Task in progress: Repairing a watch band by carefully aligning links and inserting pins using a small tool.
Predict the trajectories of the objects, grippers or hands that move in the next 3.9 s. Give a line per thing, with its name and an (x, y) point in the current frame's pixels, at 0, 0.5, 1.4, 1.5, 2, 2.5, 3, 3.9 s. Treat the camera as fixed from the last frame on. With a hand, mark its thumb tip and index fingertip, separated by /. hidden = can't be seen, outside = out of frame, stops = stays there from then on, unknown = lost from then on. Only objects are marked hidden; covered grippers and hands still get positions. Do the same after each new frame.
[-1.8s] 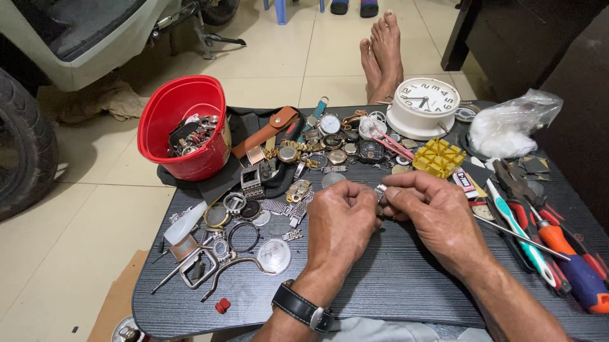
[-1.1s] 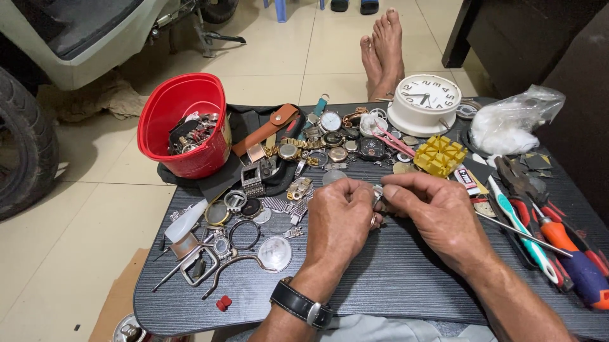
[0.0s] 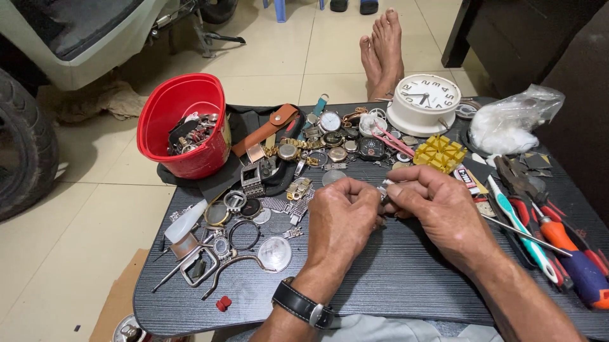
silver metal link watch band: (383, 192) (382, 196) (383, 193) (382, 192) (371, 189) (345, 177) (344, 174) (368, 185)
left hand: (371, 199)/(380, 200) (371, 197)/(380, 199) (369, 198)/(377, 201) (370, 198)/(377, 199) (365, 193)/(374, 197) (341, 184)/(350, 187) (346, 181)/(350, 184) (358, 184)/(365, 191)
right hand: (392, 191)/(390, 177) (392, 189)/(388, 187) (392, 196)/(385, 191) (394, 196)/(386, 191) (385, 178)/(382, 179) (372, 179)/(374, 186) (379, 177)/(384, 189) (380, 193)/(382, 177)

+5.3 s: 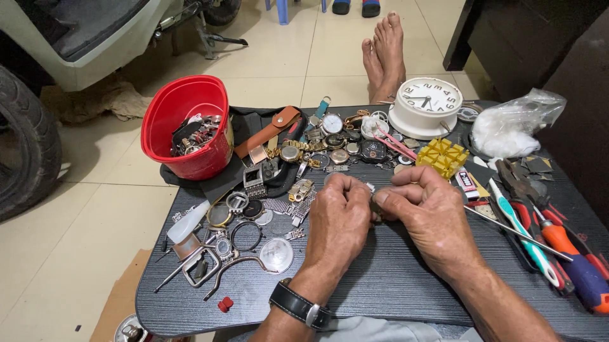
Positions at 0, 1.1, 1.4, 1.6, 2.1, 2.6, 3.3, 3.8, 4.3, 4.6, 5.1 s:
silver metal link watch band: (370, 191) (370, 202) (375, 196) (380, 200) (377, 203) (380, 203) (382, 202) (379, 196) (376, 189) (378, 189) (382, 190)
small watchmaker's hammer: (500, 226) (500, 226) (500, 226) (448, 200) (458, 195) (421, 203) (418, 208) (460, 193) (455, 205) (492, 234) (492, 234)
left hand: (359, 191)/(366, 199) (374, 205)/(379, 198) (375, 201)/(372, 203) (377, 207)/(378, 207) (382, 208)/(373, 205) (381, 207)/(375, 207) (379, 209)/(375, 205) (375, 201)/(378, 199) (370, 192)/(374, 184) (381, 197)/(380, 186) (379, 206)/(363, 171)
right hand: (384, 200)/(391, 182) (386, 197)/(378, 190) (428, 186)/(439, 181) (452, 207)/(458, 199) (443, 198)/(439, 188) (417, 209)/(412, 202) (413, 213)/(409, 206) (464, 197)/(464, 191) (457, 210)/(455, 202) (425, 203)/(427, 191) (396, 190)/(394, 176)

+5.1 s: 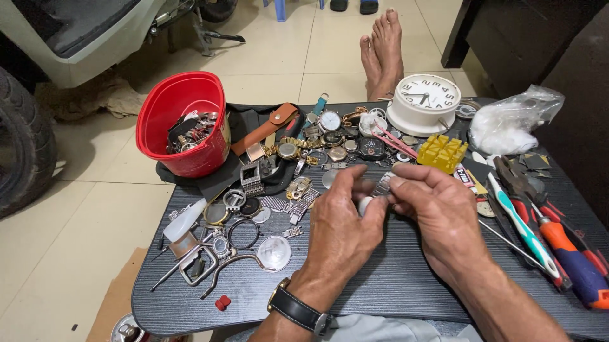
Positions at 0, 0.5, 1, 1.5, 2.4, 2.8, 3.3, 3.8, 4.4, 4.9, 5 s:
silver metal link watch band: (382, 187) (382, 186) (368, 186) (347, 175) (362, 182) (362, 181) (361, 181) (363, 182) (365, 183) (371, 188) (375, 189)
left hand: (379, 203)/(363, 168) (367, 198)/(367, 174) (365, 190)/(370, 194) (342, 181)/(353, 187) (360, 185)/(360, 196) (359, 184)/(359, 195) (360, 184)/(360, 195) (362, 186)/(361, 197) (359, 188)/(361, 194) (369, 191)/(367, 194) (371, 194)/(370, 196)
right hand: (396, 187)/(394, 173) (400, 181)/(397, 169) (375, 183)/(367, 175) (416, 202)/(408, 189) (387, 217)/(387, 178) (397, 222)/(409, 190) (453, 221)/(459, 217) (437, 224)/(449, 223) (412, 219)/(416, 222) (401, 196)/(398, 171) (399, 195)/(399, 173)

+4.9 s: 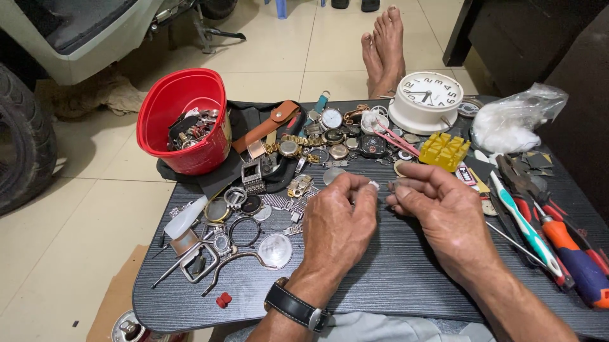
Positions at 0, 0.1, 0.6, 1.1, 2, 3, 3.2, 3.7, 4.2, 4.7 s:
silver metal link watch band: (372, 186) (376, 187) (385, 192) (385, 190) (387, 192) (386, 190) (385, 189) (384, 190) (384, 189) (380, 184)
left hand: (369, 189)/(367, 192) (371, 192)/(371, 195) (372, 194)/(371, 200) (377, 195)/(377, 199) (374, 195)/(379, 187) (380, 196)/(378, 191) (378, 196)/(378, 191) (378, 196)/(380, 190) (377, 194)/(375, 195) (379, 188)/(379, 190)
right hand: (401, 195)/(399, 170) (400, 193)/(399, 171) (400, 191)/(395, 181) (395, 193)/(392, 184) (395, 200)/(391, 185) (393, 202)/(391, 182) (392, 203)/(390, 184) (392, 203)/(388, 191) (393, 205)/(385, 195) (428, 193)/(426, 183)

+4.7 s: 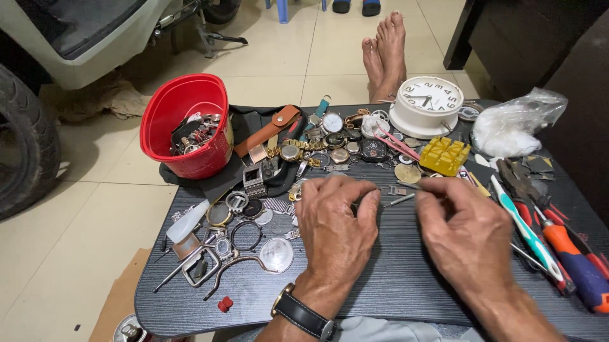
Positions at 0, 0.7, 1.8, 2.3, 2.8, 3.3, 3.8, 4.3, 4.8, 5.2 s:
silver metal link watch band: (378, 189) (382, 197) (380, 202) (391, 196) (394, 202) (393, 201) (384, 194) hidden hidden hidden
small watchmaker's hammer: (520, 252) (436, 205) (420, 225) (427, 230) (430, 231) (436, 229) (472, 177) (453, 201) (458, 209) (454, 207)
left hand: (376, 193)/(376, 195) (380, 204)/(380, 206) (374, 206)/(374, 209) (386, 207)/(385, 205) (390, 213)/(387, 208) (388, 210)/(389, 208) (380, 205)/(382, 201) (376, 201)/(376, 197) (370, 200)/(370, 199) (368, 201)/(369, 197)
right hand: (425, 198)/(423, 189) (439, 211)/(435, 200) (417, 227)/(413, 218) (401, 203)/(401, 209) (408, 206)/(407, 213) (414, 198)/(409, 203) (447, 173)/(471, 155) (443, 204)/(450, 199) (454, 209)/(456, 198) (429, 188)/(432, 189)

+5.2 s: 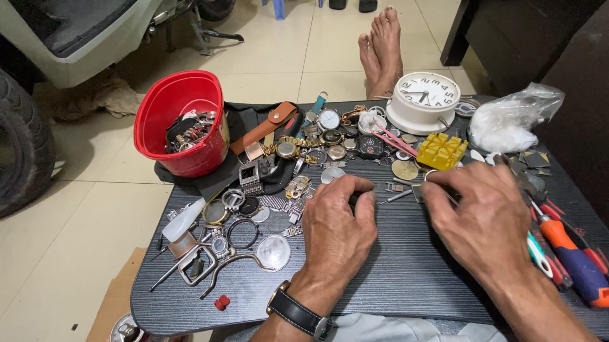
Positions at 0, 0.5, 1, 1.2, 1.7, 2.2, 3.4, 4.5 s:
small watchmaker's hammer: (455, 203) (475, 222) (497, 242) (507, 251) stops
small silver clasp piece: (394, 187) (394, 187) (389, 189) (396, 187) (413, 184) (417, 186) (417, 186) (403, 190)
left hand: (368, 197)/(370, 194) (369, 198)/(370, 194) (361, 191)/(360, 184) (367, 194)/(370, 186) (368, 198)/(374, 195) (372, 187)/(363, 172) (354, 218)/(344, 193) (351, 212)/(350, 187)
right hand: (430, 185)/(433, 186) (404, 194)/(405, 201) (396, 190)/(402, 195) (402, 182)/(396, 163) (415, 191)/(409, 180) (421, 192)/(417, 181) (420, 196)/(412, 178) (406, 201)/(406, 189)

